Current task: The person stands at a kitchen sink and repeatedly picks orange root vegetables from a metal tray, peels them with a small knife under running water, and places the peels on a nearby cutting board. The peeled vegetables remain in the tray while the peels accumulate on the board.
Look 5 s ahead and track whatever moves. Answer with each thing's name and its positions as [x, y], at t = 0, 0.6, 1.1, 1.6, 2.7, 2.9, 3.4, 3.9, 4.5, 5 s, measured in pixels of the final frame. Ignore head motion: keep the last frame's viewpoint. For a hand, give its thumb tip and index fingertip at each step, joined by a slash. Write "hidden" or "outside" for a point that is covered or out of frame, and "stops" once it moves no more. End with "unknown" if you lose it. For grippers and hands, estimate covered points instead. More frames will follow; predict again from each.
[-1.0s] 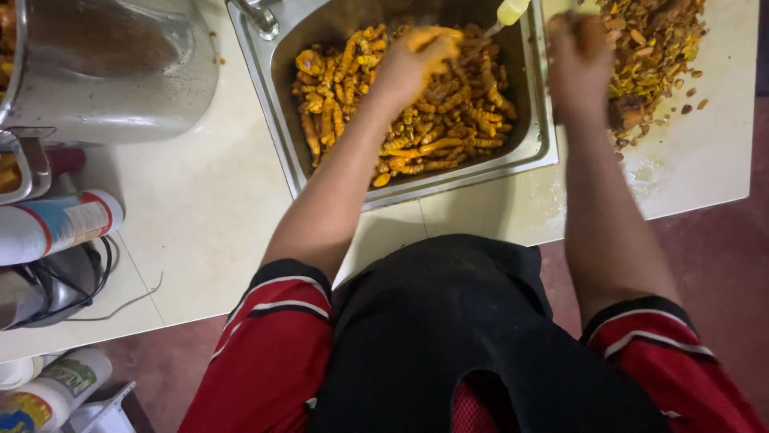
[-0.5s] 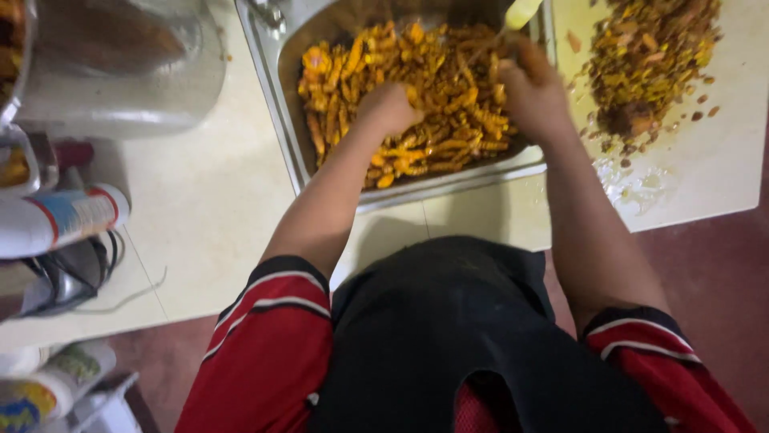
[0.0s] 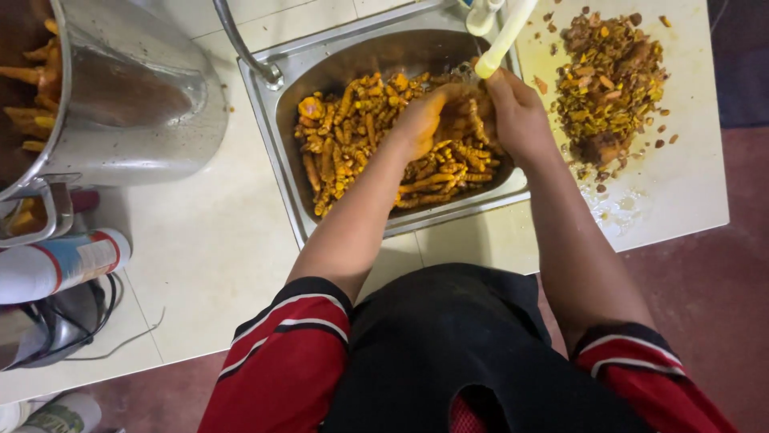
small knife: [475, 105] [468, 115] [486, 105] [459, 120] [447, 134] [446, 131] [518, 108] [580, 92] [573, 97] [581, 103]
orange turmeric root: [459, 111] [457, 111] [458, 123] [447, 131] [427, 123] [426, 122] [455, 109] [473, 85] [425, 93] [392, 103]
left hand: [459, 83]/[472, 91] [463, 83]/[473, 91] [452, 98]/[464, 93] [451, 108]/[462, 110] [439, 126]/[433, 112] [443, 128]/[437, 117] [469, 118]/[467, 108] [493, 78]/[485, 96] [431, 105]/[445, 101] [398, 107]/[403, 98]
right hand: [494, 74]/[475, 87] [475, 132]/[474, 89] [493, 125]/[494, 93] [467, 138]/[470, 109] [455, 152]/[456, 119] [455, 148]/[455, 118] [519, 111]/[520, 85] [572, 114]/[612, 87] [566, 112]/[583, 93] [577, 111]/[598, 90]

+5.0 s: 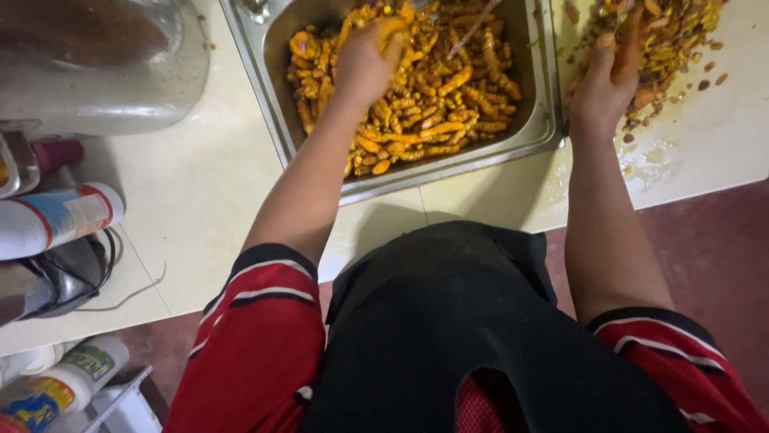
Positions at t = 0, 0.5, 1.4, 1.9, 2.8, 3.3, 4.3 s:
small knife: [616, 29] [606, 42] [599, 43] [606, 25] [491, 35] [603, 15] [506, 39]
orange turmeric root: hidden [422, 113] [448, 33] [490, 20] [481, 33] [476, 27] [489, 45]
left hand: [399, 35]/[405, 23] [436, 127]/[419, 123] [462, 40]/[470, 24] outside [480, 14]/[501, 1] outside/[491, 7] [480, 17]/[493, 38]
right hand: [610, 38]/[639, 11] [594, 41]/[604, 23] [591, 41]/[612, 31] [597, 36]/outside [496, 62]/[496, 27] [592, 25]/outside [512, 45]/[504, 25]

